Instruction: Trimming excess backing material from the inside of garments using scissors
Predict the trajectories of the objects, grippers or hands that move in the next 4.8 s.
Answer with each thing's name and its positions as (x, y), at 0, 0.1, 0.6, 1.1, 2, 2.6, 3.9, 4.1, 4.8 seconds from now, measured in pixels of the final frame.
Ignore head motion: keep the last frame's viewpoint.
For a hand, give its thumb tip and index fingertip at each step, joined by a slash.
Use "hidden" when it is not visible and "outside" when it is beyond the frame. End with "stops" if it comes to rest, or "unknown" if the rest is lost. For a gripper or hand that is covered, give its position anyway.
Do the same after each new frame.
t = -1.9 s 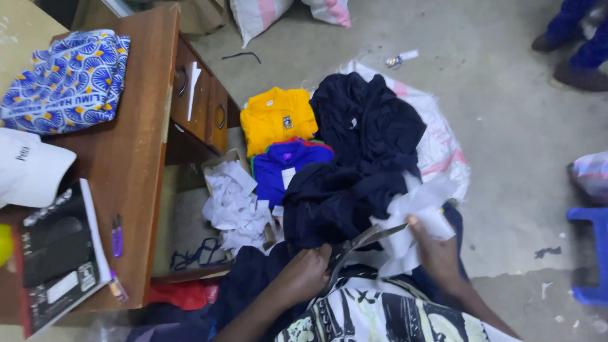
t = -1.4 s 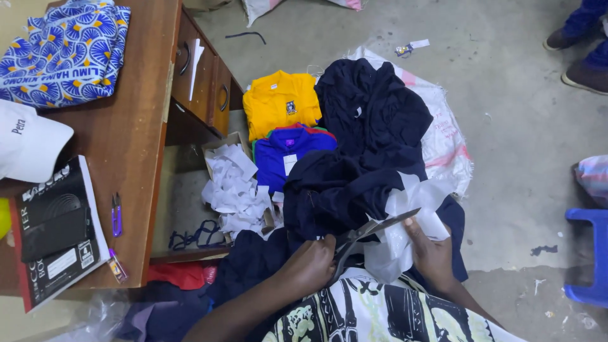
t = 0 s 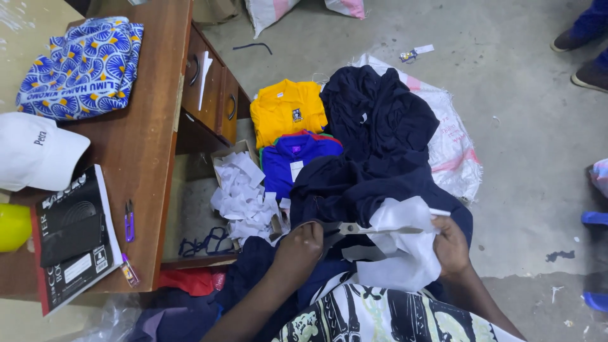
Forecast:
large black-handled scissors: (351, 229) (349, 227) (328, 245) (327, 207) (332, 186) (366, 195) (337, 268) (341, 262) (351, 244)
white backing sheet: (404, 242) (403, 239) (408, 210) (379, 233) (386, 227) (396, 225) (415, 224) (414, 224) (406, 218)
left hand: (312, 239)/(313, 227) (309, 233)/(309, 221) (305, 271)/(299, 266) (342, 245)/(347, 238) (350, 229)/(356, 211) (382, 240)/(383, 226) (307, 296)/(305, 289) (318, 279)/(318, 280) (325, 269)/(323, 263)
right hand: (438, 217)/(406, 212) (457, 205)/(404, 206) (417, 218)/(416, 218) (389, 252)/(386, 254) (404, 236)/(396, 230) (393, 241)/(390, 231) (405, 245)/(411, 231) (404, 246)/(410, 232) (397, 248)/(403, 229)

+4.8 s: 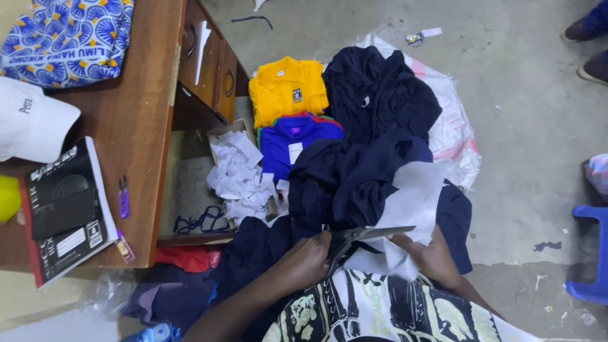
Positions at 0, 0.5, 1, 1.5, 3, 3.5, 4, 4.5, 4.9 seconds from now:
large black-handled scissors: (353, 235) (336, 236) (327, 233) (329, 232) (344, 246) (343, 243) (343, 240) (324, 242) (343, 178)
navy shirt with embroidered logo: (347, 185) (341, 182) (338, 180) (339, 179) (346, 193) (343, 191) (346, 190) (340, 183) (336, 172)
white backing sheet: (409, 211) (384, 208) (376, 204) (383, 205) (389, 239) (379, 240) (374, 239) (353, 233) (384, 217)
left hand: (327, 258)/(324, 252) (313, 269)/(312, 266) (319, 276)/(311, 273) (314, 267)/(309, 266) (310, 268)/(309, 260) (315, 269)/(315, 260) (308, 267)/(311, 254) (311, 262)/(313, 267) (348, 206)/(324, 178)
right hand: (399, 240)/(405, 222) (360, 239)/(365, 229) (361, 232)/(359, 223) (390, 231)/(384, 226) (391, 240)/(390, 238) (377, 249)/(379, 249) (370, 249)/(368, 244) (360, 244)/(358, 198) (382, 221)/(388, 206)

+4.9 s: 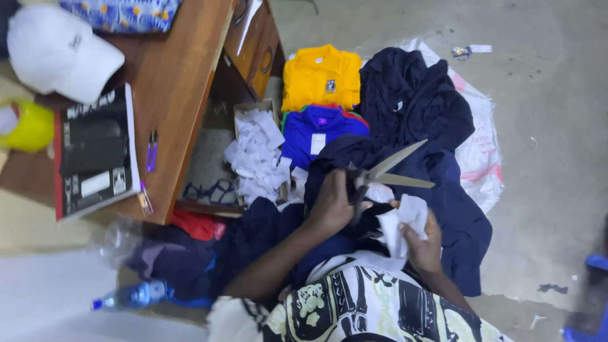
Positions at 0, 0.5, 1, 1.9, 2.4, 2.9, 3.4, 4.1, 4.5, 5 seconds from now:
large black-handled scissors: (369, 178) (227, 158) (221, 217) (356, 185) (312, 177) (293, 172) (268, 178) (246, 169) (282, 156) (351, 183)
navy shirt with embroidered logo: (356, 171) (322, 165) (268, 239) stops
white backing sheet: (403, 223) (410, 254) (388, 246) (375, 229) (333, 217) (302, 216) (298, 193) (298, 193) hidden hidden
navy shirt with orange and white HERO logo: (458, 228) (458, 228) (458, 228) (458, 228) (458, 228) (458, 228) (458, 228) (389, 197) (423, 173) (556, 219)
left hand: (370, 206)/(350, 175) (292, 178)/(294, 177) (226, 251)/(226, 241) (375, 224)/(367, 219) (331, 203)/(326, 200) (301, 201)/(297, 190) (263, 188)/(262, 185) (258, 173)/(242, 170) (296, 161)/(289, 157) (364, 205)/(359, 197)
right hand: (399, 227)/(407, 213) (456, 232)/(425, 236) (393, 263)/(395, 246) (387, 204)/(389, 208) (327, 203)/(340, 211) (295, 233)/(290, 192) (296, 209)/(295, 191) (417, 195)/(432, 191) (441, 191)/(445, 186) (372, 247)/(356, 238)

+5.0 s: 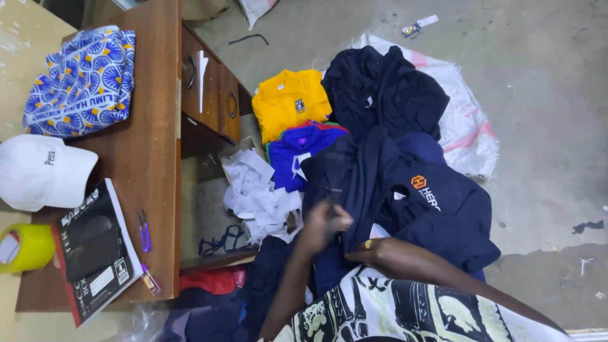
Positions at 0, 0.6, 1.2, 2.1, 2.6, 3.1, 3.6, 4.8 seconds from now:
large black-handled scissors: (333, 204) (322, 183) (295, 176) (354, 187) (317, 172) (319, 175) (327, 173) (353, 236)
navy shirt with embroidered logo: (356, 185) (359, 204) (357, 188) (347, 199) (342, 196) (332, 182) (330, 190) (333, 190)
white backing sheet: (379, 232) (367, 220) (398, 159) (379, 174) (383, 178) (390, 179) (376, 179) (389, 167)
left hand: (350, 222)/(345, 215) (348, 211)/(338, 203) (319, 190)/(309, 184) (378, 213)/(379, 200) (335, 199)/(337, 202) (342, 205)/(336, 198) (356, 205)/(347, 194) (352, 267)/(343, 265)
right hand: (367, 263)/(349, 259) (375, 236)/(370, 222) (406, 172)/(419, 181) (408, 194)/(413, 180) (392, 200)/(389, 184) (400, 203)/(398, 198) (366, 256)/(372, 197) (384, 199)/(381, 204)

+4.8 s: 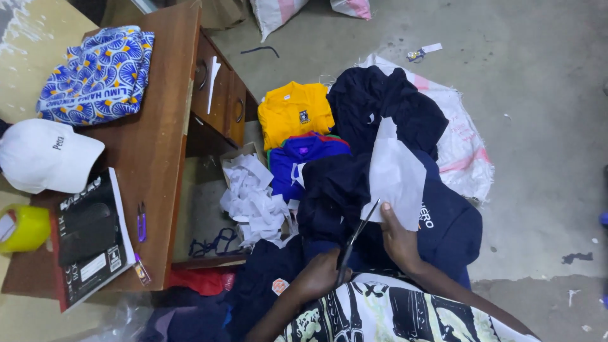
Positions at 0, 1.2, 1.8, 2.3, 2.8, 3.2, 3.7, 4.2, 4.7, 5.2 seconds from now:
large black-handled scissors: (351, 242) (357, 233) (359, 229) (361, 223) (350, 220) (345, 229) (351, 238) (355, 237) (356, 237) (341, 228)
navy shirt with embroidered logo: (337, 195) (341, 191) (335, 193) (334, 191) (336, 188) (348, 186) (339, 192) (336, 191) (340, 193) (349, 186)
white backing sheet: (394, 179) (404, 180) (398, 182) (399, 185) (401, 193) (400, 213) (408, 207) (401, 211) (403, 220) (402, 226)
left hand: (348, 273)/(339, 270) (343, 264)/(337, 261) (354, 263)/(345, 258) (358, 254)/(351, 250) (322, 245)/(323, 237) (309, 226)/(307, 223) (328, 264)/(328, 257) (341, 265)/(336, 263) (332, 262)/(332, 256) (313, 221)/(311, 215)
right hand: (387, 209)/(383, 214) (401, 210)/(401, 188) (394, 221)/(388, 205) (392, 221)/(385, 210) (402, 219)/(396, 205) (401, 216)/(397, 211) (404, 219)/(408, 201) (396, 228)/(399, 218) (395, 233)/(400, 231) (432, 205)/(402, 203)

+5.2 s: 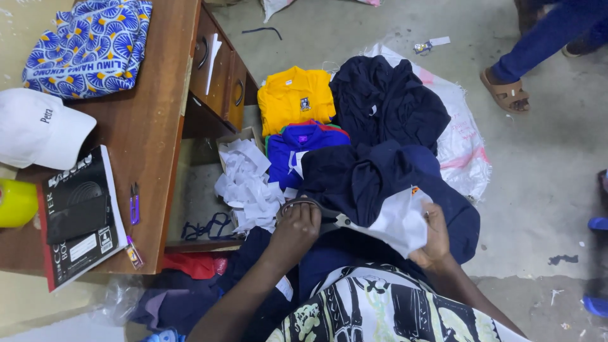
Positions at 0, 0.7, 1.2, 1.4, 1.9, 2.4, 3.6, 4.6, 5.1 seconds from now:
large black-handled scissors: (340, 220) (339, 245) (340, 244) (344, 244) (344, 244) (346, 237) (334, 223) (337, 184) (345, 180)
navy shirt with embroidered logo: (350, 179) (343, 183) (340, 184) (338, 185) (333, 186) (332, 184) (333, 185) (329, 176) (333, 184)
white backing sheet: (401, 220) (404, 213) (397, 223) (396, 223) (388, 229) (384, 227) (383, 241) (380, 241) (394, 215)
left hand: (311, 212)/(310, 206) (313, 271)/(313, 266) (317, 273)/(315, 266) (318, 271)/(319, 268) (333, 276)/(325, 270) (319, 266)/(319, 259) (306, 230)/(302, 228) (344, 211)/(330, 204) (344, 208)/(334, 200)
right hand: (432, 201)/(402, 198) (392, 217)/(395, 219) (388, 230)/(390, 228) (384, 234)/(397, 228) (375, 238)/(388, 247) (374, 236)/(378, 239) (377, 238)/(378, 231) (373, 241)/(387, 242) (392, 201)/(377, 189)

